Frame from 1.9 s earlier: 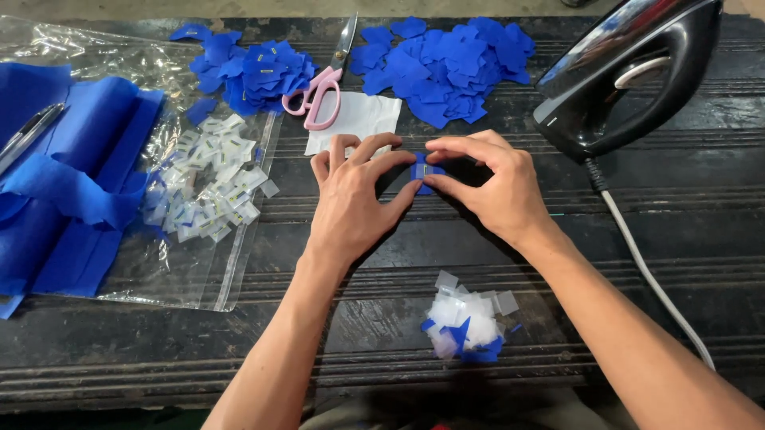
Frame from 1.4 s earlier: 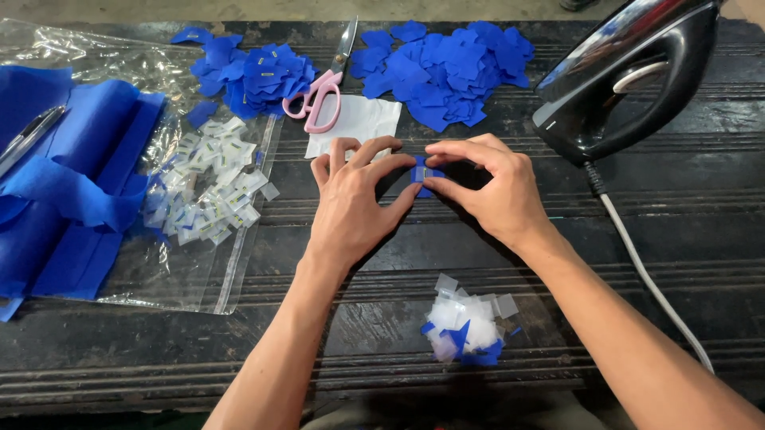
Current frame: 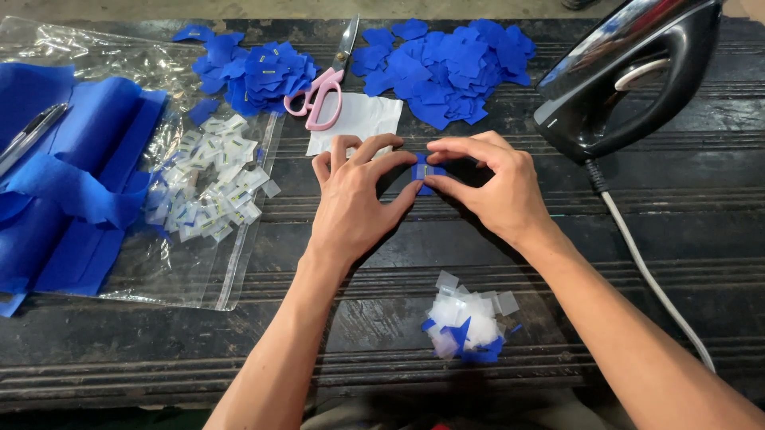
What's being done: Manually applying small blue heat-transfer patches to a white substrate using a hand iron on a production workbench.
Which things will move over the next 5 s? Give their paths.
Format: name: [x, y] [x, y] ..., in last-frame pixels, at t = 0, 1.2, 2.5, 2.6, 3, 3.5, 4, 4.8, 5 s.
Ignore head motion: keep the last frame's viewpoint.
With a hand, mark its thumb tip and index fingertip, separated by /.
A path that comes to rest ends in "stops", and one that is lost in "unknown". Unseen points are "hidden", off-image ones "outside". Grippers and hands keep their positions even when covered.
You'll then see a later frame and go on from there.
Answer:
black clothes iron: [624, 76] [624, 76] [624, 76] [624, 76] [624, 76] [624, 76] [624, 76] [608, 47] [566, 49]
white pressing cloth: [357, 123] [364, 127] [430, 174] stops
left hand: [416, 187]/[414, 164] [371, 153]/[373, 144] [434, 198]/[411, 155] stops
right hand: [426, 180]/[427, 147] [438, 164]/[440, 141] [476, 148]/[467, 155] [470, 152]/[470, 159] [453, 170]/[461, 160] [457, 164]/[461, 161] [710, 90]/[712, 95] [684, 34]/[658, 67] outside/[627, 29]

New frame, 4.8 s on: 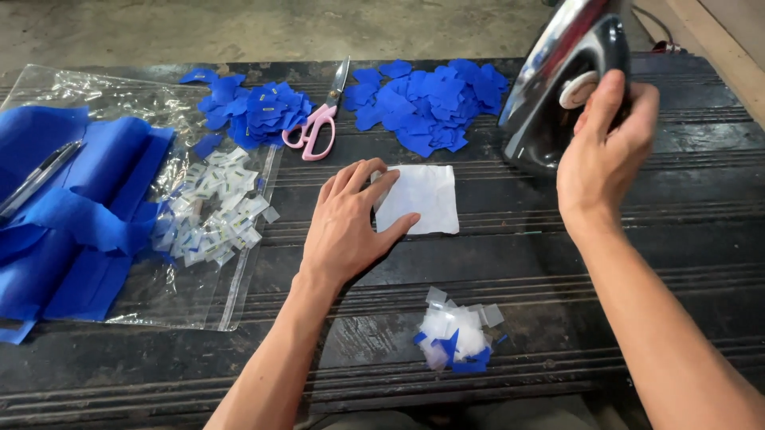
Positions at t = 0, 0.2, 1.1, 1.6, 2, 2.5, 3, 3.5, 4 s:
black clothes iron: [562, 86] [526, 88] [523, 193] [520, 197] [513, 203] [507, 205] [512, 209] [510, 203] [507, 203]
right hand: [617, 77]/[603, 102] [564, 48]/[573, 73] [482, 160]/[535, 156] [474, 167]/[527, 165] [471, 178]/[513, 162] [472, 177]/[528, 186] [477, 182]/[532, 187] [476, 176]/[532, 183] [472, 180]/[526, 184]

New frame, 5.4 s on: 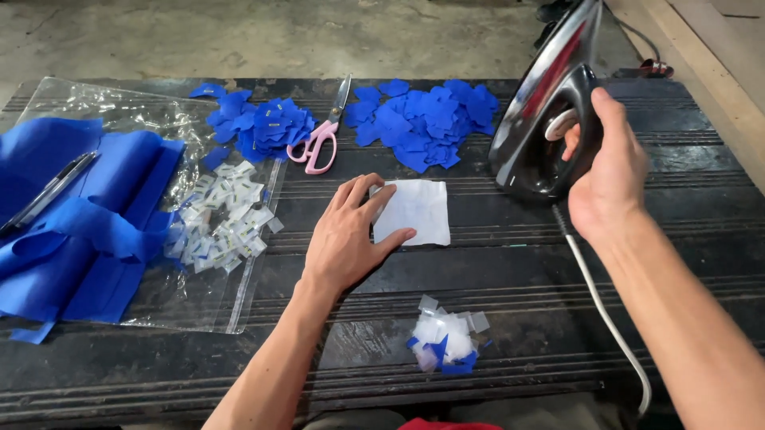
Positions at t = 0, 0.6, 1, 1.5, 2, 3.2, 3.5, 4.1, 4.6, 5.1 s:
white pressing cloth: [412, 211] [413, 213] [412, 208] [407, 199] [400, 192] [359, 170] [351, 161] stops
left hand: [413, 231]/[393, 188] [413, 230]/[393, 191] [413, 231]/[396, 195] [410, 230]/[399, 221] [397, 213]/[393, 216] [385, 196]/[363, 185] [387, 196]/[357, 177] [395, 214]/[391, 191] [404, 226]/[392, 201] [403, 225]/[395, 201]
right hand: [596, 95]/[587, 120] [608, 111]/[591, 135] [515, 165]/[526, 154] [456, 207]/[458, 191] [431, 216]/[434, 209] [425, 225]/[414, 218] [422, 225]/[413, 218] [423, 218]/[413, 212] [407, 213]/[407, 202] [405, 214]/[405, 201]

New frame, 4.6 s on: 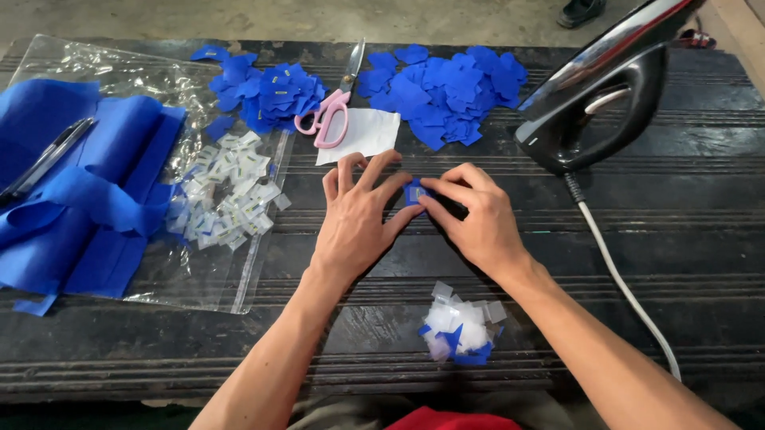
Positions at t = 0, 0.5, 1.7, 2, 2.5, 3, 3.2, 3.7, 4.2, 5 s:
small blue fabric patch: [415, 192] [417, 194] [417, 191] [414, 182] [398, 174] [410, 189] [407, 187] [412, 195] stops
clear heat-transfer label film: [421, 193] [421, 193] [422, 251] [421, 263] [428, 286] [423, 286] [426, 293] stops
left hand: [419, 210]/[407, 182] [418, 209]/[410, 182] [413, 205]/[407, 184] [413, 196]/[407, 176] [400, 193]/[388, 147] [409, 207]/[392, 193] [404, 207]/[391, 194] [405, 207]/[398, 198] [403, 208]/[398, 200] [403, 197]/[394, 192]
right hand: [423, 196]/[423, 183] [421, 197]/[421, 183] [426, 252]/[436, 246] [424, 262]/[425, 252] [425, 281]/[424, 266] [422, 279]/[426, 264] [420, 281]/[424, 259] [400, 213]/[417, 153] [409, 203]/[412, 189] [414, 193]/[413, 191]

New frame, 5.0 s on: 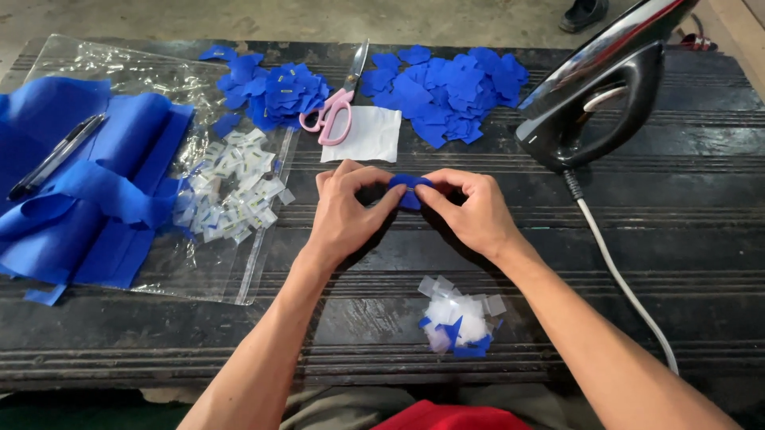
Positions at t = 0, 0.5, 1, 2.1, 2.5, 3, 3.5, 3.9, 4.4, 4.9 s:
small blue fabric patch: [410, 190] [411, 188] [409, 187] [402, 175] [341, 108] [310, 82] stops
small blue fabric patch: hidden hidden hidden hidden hidden hidden [427, 132] [428, 165] [425, 177] [424, 184]
left hand: [406, 190]/[397, 187] [407, 191]/[399, 189] [407, 187]/[399, 191] [386, 168]/[391, 184] [333, 116]/[329, 117] [272, 64]/[274, 69] [398, 162]/[402, 155] [398, 177]/[415, 166] [418, 191]/[415, 176] [418, 196]/[413, 181]
right hand: [417, 187]/[415, 186] [417, 191]/[418, 190] [416, 188]/[418, 193] [427, 177]/[428, 193] [424, 174]/[432, 205] [427, 181]/[430, 206] [416, 179]/[428, 148] [452, 172]/[440, 159] [433, 187]/[435, 173] [429, 189]/[435, 178]

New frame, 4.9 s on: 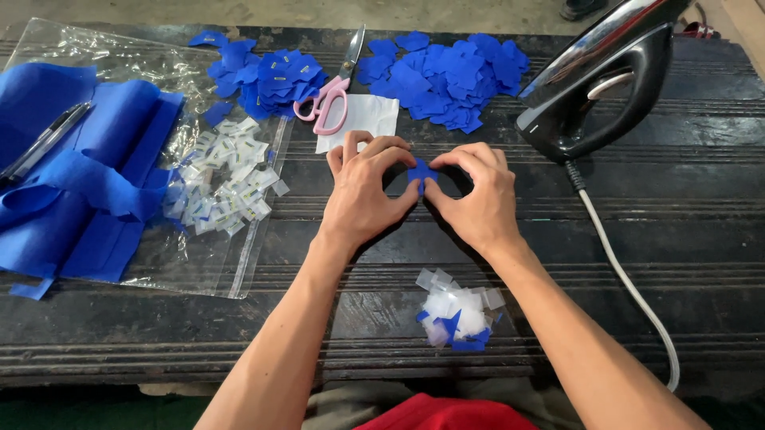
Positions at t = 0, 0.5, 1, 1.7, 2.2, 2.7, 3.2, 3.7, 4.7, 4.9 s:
clear heat-transfer label film: hidden hidden [270, 172] [291, 126] [428, 164] [422, 168] [420, 163] [419, 166] [420, 172] [417, 175]
left hand: [416, 186]/[410, 170] [289, 163]/[294, 149] [272, 177]/[267, 170] [292, 125]/[287, 120] [426, 174]/[427, 162] [419, 182]/[425, 165] [413, 169]/[414, 158] [413, 172]/[420, 160] [411, 192]/[414, 167] [412, 194]/[415, 167]
right hand: [427, 180]/[434, 168] [440, 169]/[438, 165] [441, 171]/[437, 169] [442, 170]/[438, 168] [435, 171]/[425, 158] [423, 167]/[422, 160] [421, 167]/[426, 162] [415, 175]/[417, 168] [420, 178]/[423, 170] [419, 182]/[421, 172]

